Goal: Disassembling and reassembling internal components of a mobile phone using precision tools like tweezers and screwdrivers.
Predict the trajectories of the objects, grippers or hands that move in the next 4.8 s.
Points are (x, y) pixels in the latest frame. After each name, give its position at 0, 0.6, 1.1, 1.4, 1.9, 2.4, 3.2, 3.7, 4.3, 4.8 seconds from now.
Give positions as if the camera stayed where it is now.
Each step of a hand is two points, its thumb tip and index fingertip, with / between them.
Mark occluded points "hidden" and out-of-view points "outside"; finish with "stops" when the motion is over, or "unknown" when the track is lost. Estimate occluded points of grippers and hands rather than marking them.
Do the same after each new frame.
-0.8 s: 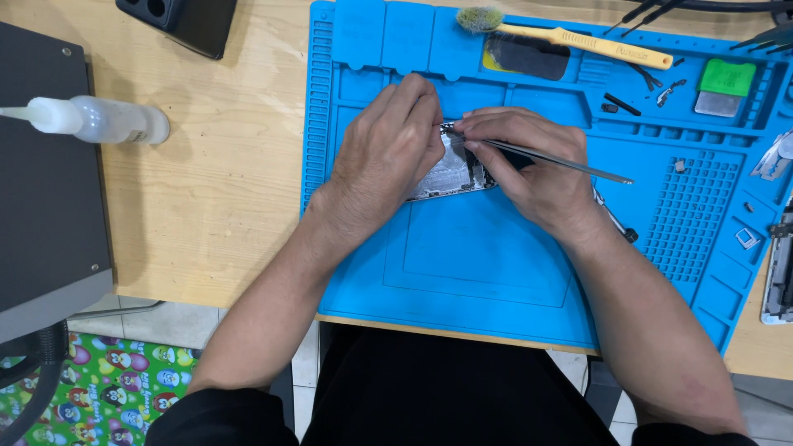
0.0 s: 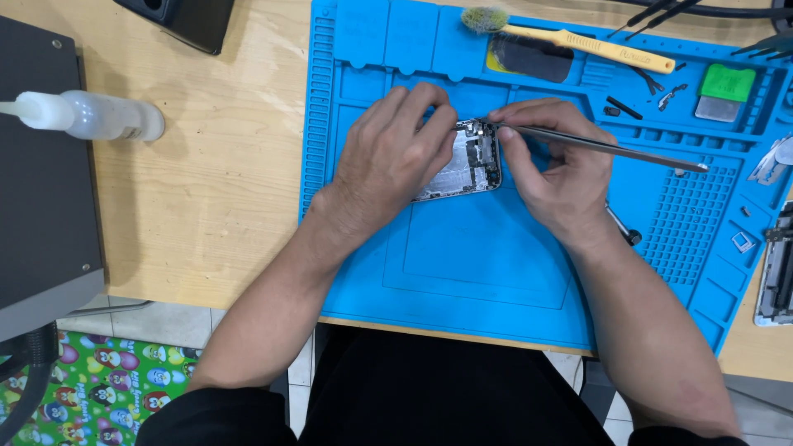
long metal tweezers: (601, 147) (587, 152) stops
left hand: (449, 121)/(444, 120) (429, 103)/(437, 133) (429, 106)/(436, 130) (430, 106)/(438, 126) (432, 113)/(437, 126) (444, 105)/(447, 121) (438, 108)/(448, 127) (436, 110)/(450, 125) (445, 112)/(454, 117) (458, 122)/(458, 118)

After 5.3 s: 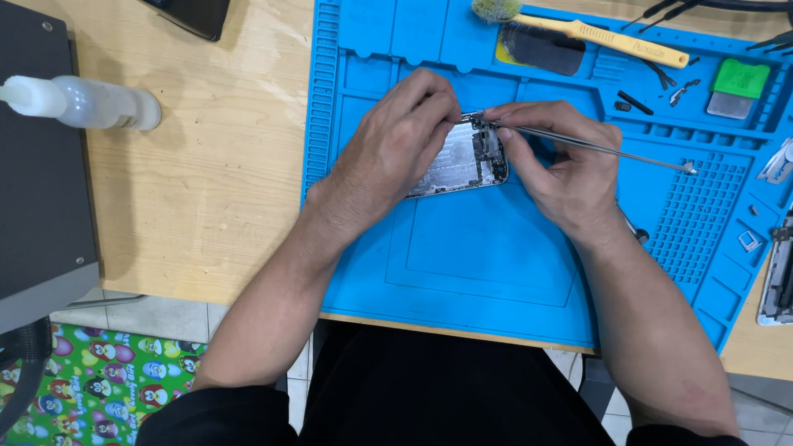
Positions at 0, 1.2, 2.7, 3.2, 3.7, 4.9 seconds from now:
long metal tweezers: (590, 146) (598, 139) (578, 144) (545, 207) (519, 257) (519, 257)
silver precision screwdriver with black cap: (631, 227) (631, 227) (631, 227) (631, 227) (631, 227) outside
left hand: (455, 118)/(452, 121) (443, 136)/(455, 118) (446, 112)/(444, 117) (457, 116)/(468, 115) (456, 131)/(468, 132) (464, 137)/(465, 123)
right hand: (498, 129)/(501, 119) (501, 124)/(504, 115) (492, 124)/(492, 118) (549, 188)/(549, 191) (606, 250)/(627, 237) outside

